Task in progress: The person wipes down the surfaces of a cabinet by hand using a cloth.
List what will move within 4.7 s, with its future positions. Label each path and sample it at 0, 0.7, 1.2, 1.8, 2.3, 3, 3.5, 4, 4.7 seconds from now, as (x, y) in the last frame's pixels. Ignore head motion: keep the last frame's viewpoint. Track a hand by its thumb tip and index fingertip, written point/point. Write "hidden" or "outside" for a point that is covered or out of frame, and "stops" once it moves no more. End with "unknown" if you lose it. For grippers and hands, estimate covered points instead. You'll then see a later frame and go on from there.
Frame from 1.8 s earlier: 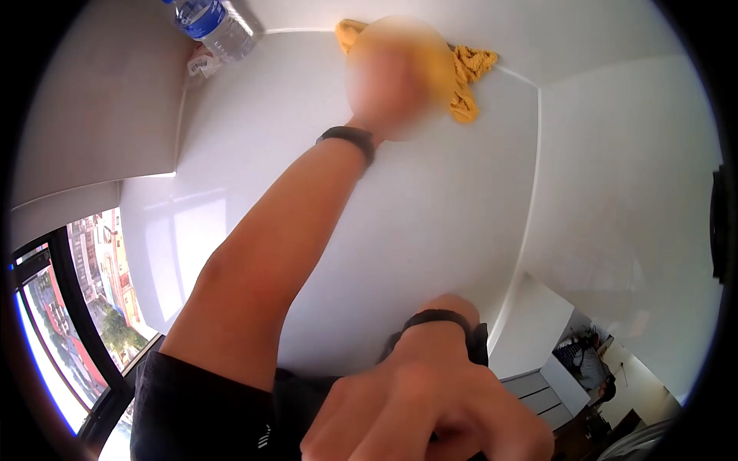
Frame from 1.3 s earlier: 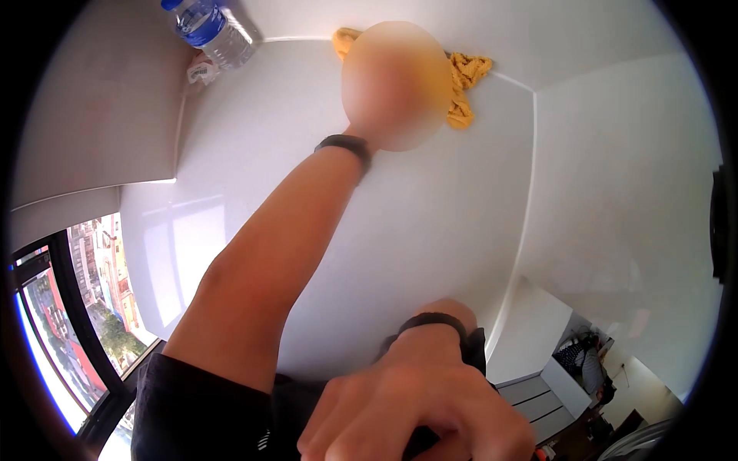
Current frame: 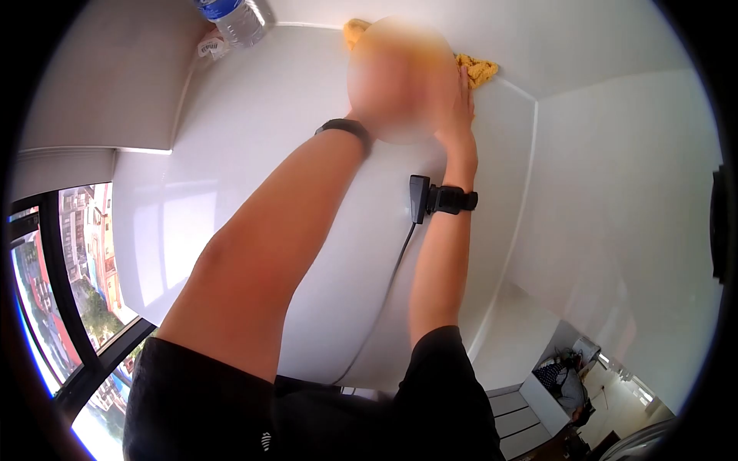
yellow cloth: (420, 60) (427, 108) (435, 170) (467, 77) (455, 92) (470, 92) (420, 194) (410, 237) (428, 230)
left hand: (418, 80)/(414, 56) (410, 133)/(416, 109) (425, 199)/(430, 173) (467, 97)/(469, 77) (458, 103)/(462, 85) (458, 109)/(461, 85) (411, 220)/(419, 198) (400, 255)/(407, 238) (423, 258)/(427, 238)
right hand: (420, 80)/(427, 60) (416, 141)/(428, 125) (435, 191)/(452, 175) (476, 88)/(487, 78) (465, 93)/(476, 86) (463, 96)/(471, 84) (424, 207)/(439, 194) (411, 248)/(424, 239) (437, 244)/(442, 231)

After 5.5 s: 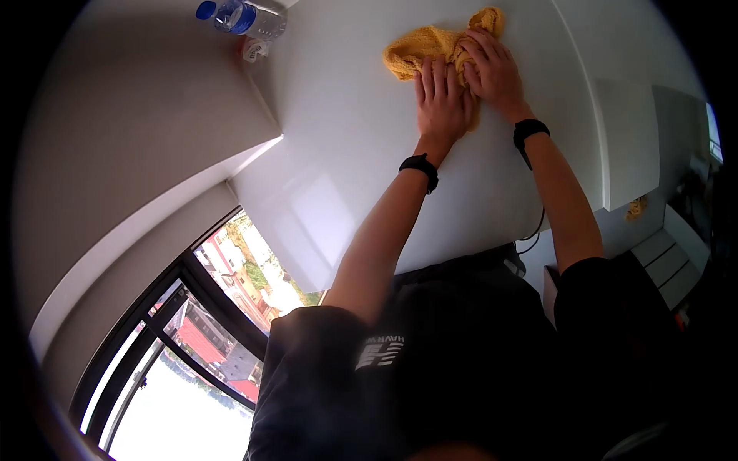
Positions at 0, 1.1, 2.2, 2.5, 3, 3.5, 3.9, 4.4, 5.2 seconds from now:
yellow cloth: (445, 52) (457, 169) (383, 14) (378, 8) (388, 27) (412, 145) (393, 138) (367, 77) (342, 50)
left hand: (466, 90)/(449, 63) (462, 216)/(459, 186) (419, 41)/(399, 16) (415, 27)/outside (414, 65)/(383, 40) (430, 186)/(415, 158) (426, 169)/(408, 148) (395, 102)/(380, 91) (367, 66)/(355, 59)
right hand: (467, 59)/(463, 39) (472, 197)/(467, 174) (411, 12)/outside outside (400, 36)/(398, 18) (434, 166)/(423, 146) (420, 157)/(405, 137) (391, 104)/(379, 84) (365, 67)/(348, 50)

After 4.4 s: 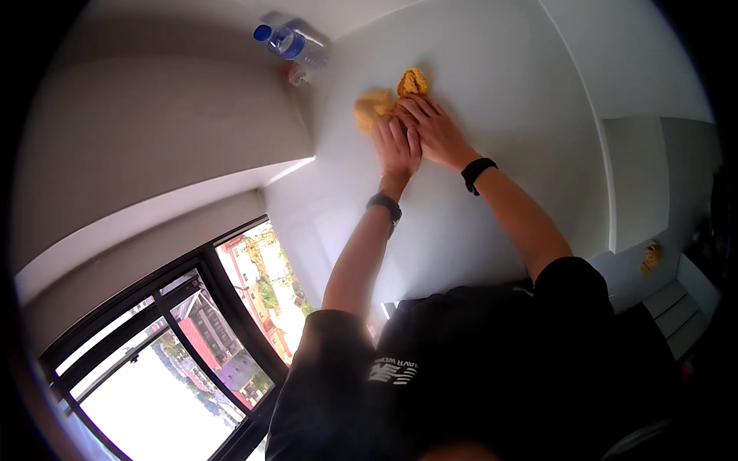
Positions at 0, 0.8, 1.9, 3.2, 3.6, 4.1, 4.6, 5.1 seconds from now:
yellow cloth: (390, 104) (371, 77) (368, 156) (357, 151) (372, 160) (421, 178) (413, 184) (408, 189)
left hand: (412, 129)/(400, 118) (391, 94)/(382, 87) (397, 195)/(380, 175) (343, 301)/(352, 289) outside outside outside outside
right hand: (407, 130)/(399, 111) (390, 95)/(377, 78) (390, 188)/(375, 166) (376, 153)/(368, 136) (386, 159)/(376, 143) (440, 189)/(433, 172) (433, 194)/(425, 178) (425, 200)/(418, 183)

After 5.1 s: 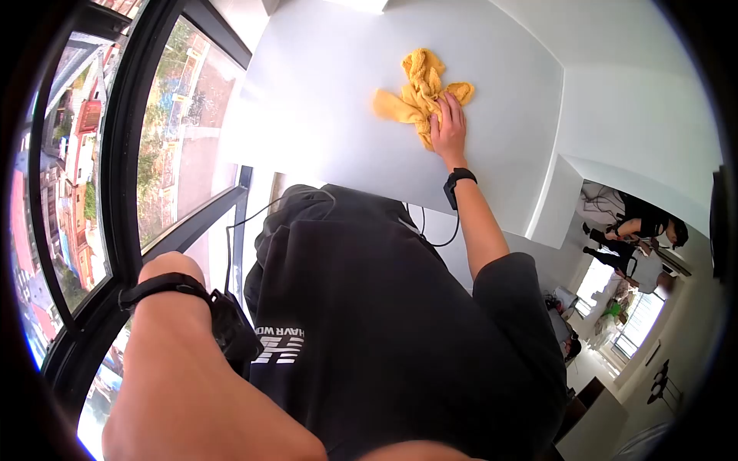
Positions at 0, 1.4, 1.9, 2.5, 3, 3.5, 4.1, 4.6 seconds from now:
yellow cloth: (424, 98) (419, 95) (418, 97) (374, 110) (378, 90) (381, 90) (391, 82) (337, 125)
right hand: (432, 114)/(437, 98) (428, 114)/(433, 98) (427, 109)/(439, 89) (384, 128)/(384, 105) (388, 102)/(392, 84) (393, 102)/(396, 83) (402, 97)/(406, 78) (349, 145)/(344, 119)

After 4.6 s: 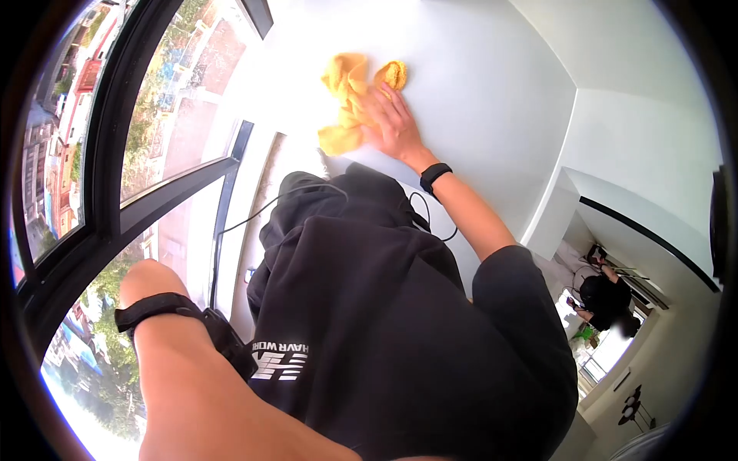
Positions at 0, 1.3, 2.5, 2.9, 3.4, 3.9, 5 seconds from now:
yellow cloth: (356, 101) (379, 34) (355, 26) (327, 94) (346, 12) (336, 22) (322, 14)
right hand: (365, 124)/(365, 97) (385, 46)/(393, 28) (364, 39)/(369, 21) (341, 111)/(336, 90) (351, 24)/(358, 7) (353, 7)/outside (329, 4)/outside

